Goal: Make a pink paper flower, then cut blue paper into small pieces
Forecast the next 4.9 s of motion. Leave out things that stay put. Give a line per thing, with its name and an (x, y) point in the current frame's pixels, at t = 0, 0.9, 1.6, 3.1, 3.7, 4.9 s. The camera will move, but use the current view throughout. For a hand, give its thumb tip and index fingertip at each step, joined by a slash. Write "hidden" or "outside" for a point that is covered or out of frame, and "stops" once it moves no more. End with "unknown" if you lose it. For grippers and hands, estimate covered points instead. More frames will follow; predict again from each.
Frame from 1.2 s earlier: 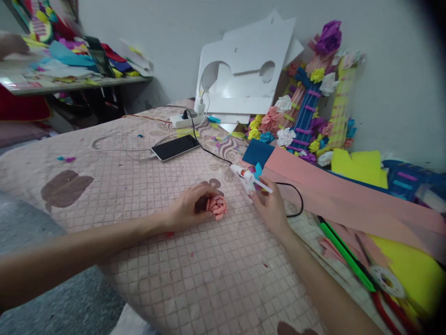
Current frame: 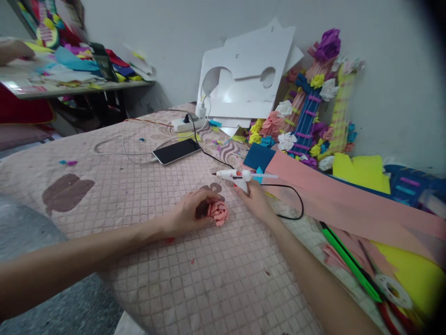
right hand: (237, 186)/(237, 181) (251, 200)/(254, 185) (225, 229)/(228, 202) (220, 222)/(222, 195) stops

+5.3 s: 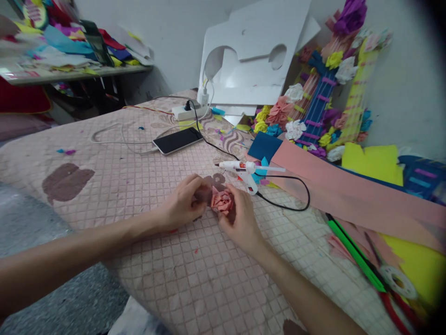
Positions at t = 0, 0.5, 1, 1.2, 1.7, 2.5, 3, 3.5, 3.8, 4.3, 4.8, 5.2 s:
pink paper flower: (222, 201) (222, 201) (222, 201) (222, 201) (224, 202) (224, 202) (224, 205) (225, 206) (223, 204) (235, 214) (241, 220) (239, 218)
thin wooden stick: (309, 239) (309, 239) (309, 239) (309, 239) (309, 239) (309, 239) (309, 239) (308, 233) (305, 228) (304, 227) (268, 245) (250, 237)
left hand: (200, 202)/(209, 195) (211, 210)/(207, 215) (211, 210)/(206, 214) (194, 194)/(191, 198) (184, 173)/(180, 175) (214, 189)/(224, 186) (217, 198)/(216, 197) (211, 203)/(213, 201) (205, 194)/(213, 193) (224, 225)/(226, 225) (233, 239)/(236, 239) (228, 231)/(230, 226)
right hand: (223, 213)/(226, 185) (221, 211)/(226, 185) (221, 211)/(226, 186) (221, 211)/(226, 186) (227, 213)/(230, 186) (224, 212)/(229, 186) (264, 239)/(261, 214) (316, 241)/(315, 246) (314, 239)/(311, 240) (315, 242)/(309, 237) (287, 260)/(279, 256) (266, 248)/(258, 246)

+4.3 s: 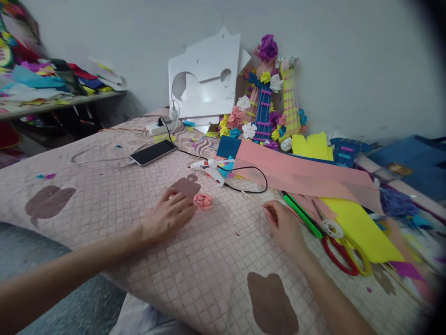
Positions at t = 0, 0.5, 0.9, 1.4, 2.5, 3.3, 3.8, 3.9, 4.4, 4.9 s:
pink paper flower: (202, 201) (207, 204) (206, 204) (207, 204) (205, 206) (205, 206) (205, 206) (205, 207) stops
thin wooden stick: (260, 203) (231, 220) (217, 217) (215, 218) (204, 218) hidden hidden hidden hidden hidden
left hand: (193, 210)/(197, 211) (202, 220)/(204, 219) (199, 216)/(199, 211) (198, 214)/(201, 214) (200, 218)/(201, 219) stops
right hand: (267, 211)/(265, 210) (245, 227)/(239, 226) (229, 222)/(224, 222) (225, 223)/(220, 224) (209, 221)/(206, 222) (208, 221)/(205, 220) (209, 222)/(204, 219) (210, 222)/(205, 221) (209, 223)/(207, 224) (208, 224)/(208, 228)

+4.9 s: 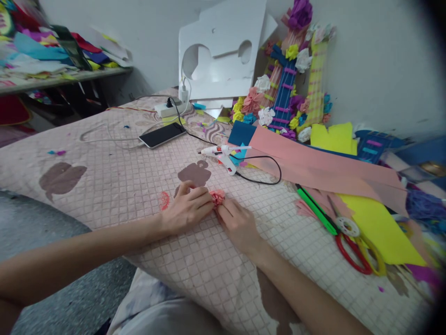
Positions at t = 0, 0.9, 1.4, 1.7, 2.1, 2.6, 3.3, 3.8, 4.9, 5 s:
white hot glue gun: (222, 154) (222, 154) (222, 154) (222, 154) (220, 154) (268, 190) (244, 217) (243, 217) (267, 215) (271, 211)
thin wooden stick: hidden (282, 204) (282, 190) hidden hidden hidden (274, 200) stops
left hand: (213, 205)/(212, 206) (207, 204)/(209, 207) (207, 204)/(209, 206) (205, 204)/(208, 207) (203, 202)/(206, 207) (204, 202)/(208, 206) (204, 200)/(208, 206) (206, 200)/(210, 205) (211, 207)/(217, 189) (213, 207)/(219, 188)
right hand: (219, 211)/(217, 215) (287, 214)/(283, 213) (287, 197)/(286, 197) (268, 186)/(268, 180) (220, 165)/(223, 165) (261, 205)/(259, 204) (247, 226)/(252, 234) (246, 226)/(252, 233) (261, 225)/(261, 225) (263, 224)/(262, 222)

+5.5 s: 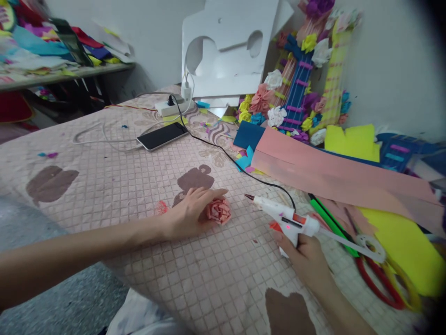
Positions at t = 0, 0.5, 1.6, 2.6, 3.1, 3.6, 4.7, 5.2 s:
pink paper flower: (219, 211) (204, 185) (218, 190) (249, 209) (251, 209) (246, 204) stops
white hot glue gun: (286, 218) (257, 160) (230, 137) stops
left hand: (215, 221)/(226, 194) (200, 193)/(207, 169) (215, 199)/(223, 172) (244, 219)/(257, 195) (242, 217)/(256, 195) (241, 213)/(251, 189) stops
right hand: (276, 232)/(274, 236) (246, 168)/(245, 166) (238, 175)/(243, 158) (256, 221)/(260, 197) (256, 221)/(261, 197) (257, 220)/(264, 198) (253, 216)/(257, 196) (253, 217)/(257, 197)

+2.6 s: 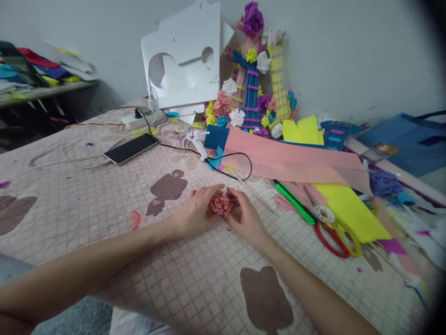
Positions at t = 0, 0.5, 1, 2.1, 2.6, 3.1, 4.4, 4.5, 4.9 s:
pink paper flower: (221, 203) (222, 202) (217, 199) (218, 200) (218, 200) (217, 199) (213, 192) (201, 178) (178, 164)
left hand: (217, 213)/(224, 189) (215, 211)/(223, 189) (214, 208)/(218, 185) (213, 209)/(219, 185) (213, 210)/(219, 186) (213, 209)/(218, 185) (212, 198)/(211, 175) (202, 186)/(200, 163) (182, 169)/(173, 147)
right hand: (227, 212)/(227, 190) (227, 212)/(227, 190) (228, 211)/(230, 190) (224, 209)/(224, 190) (225, 209)/(225, 191) (225, 210)/(225, 190) (232, 204)/(231, 188) (230, 199)/(226, 187) (213, 169)/(205, 170)

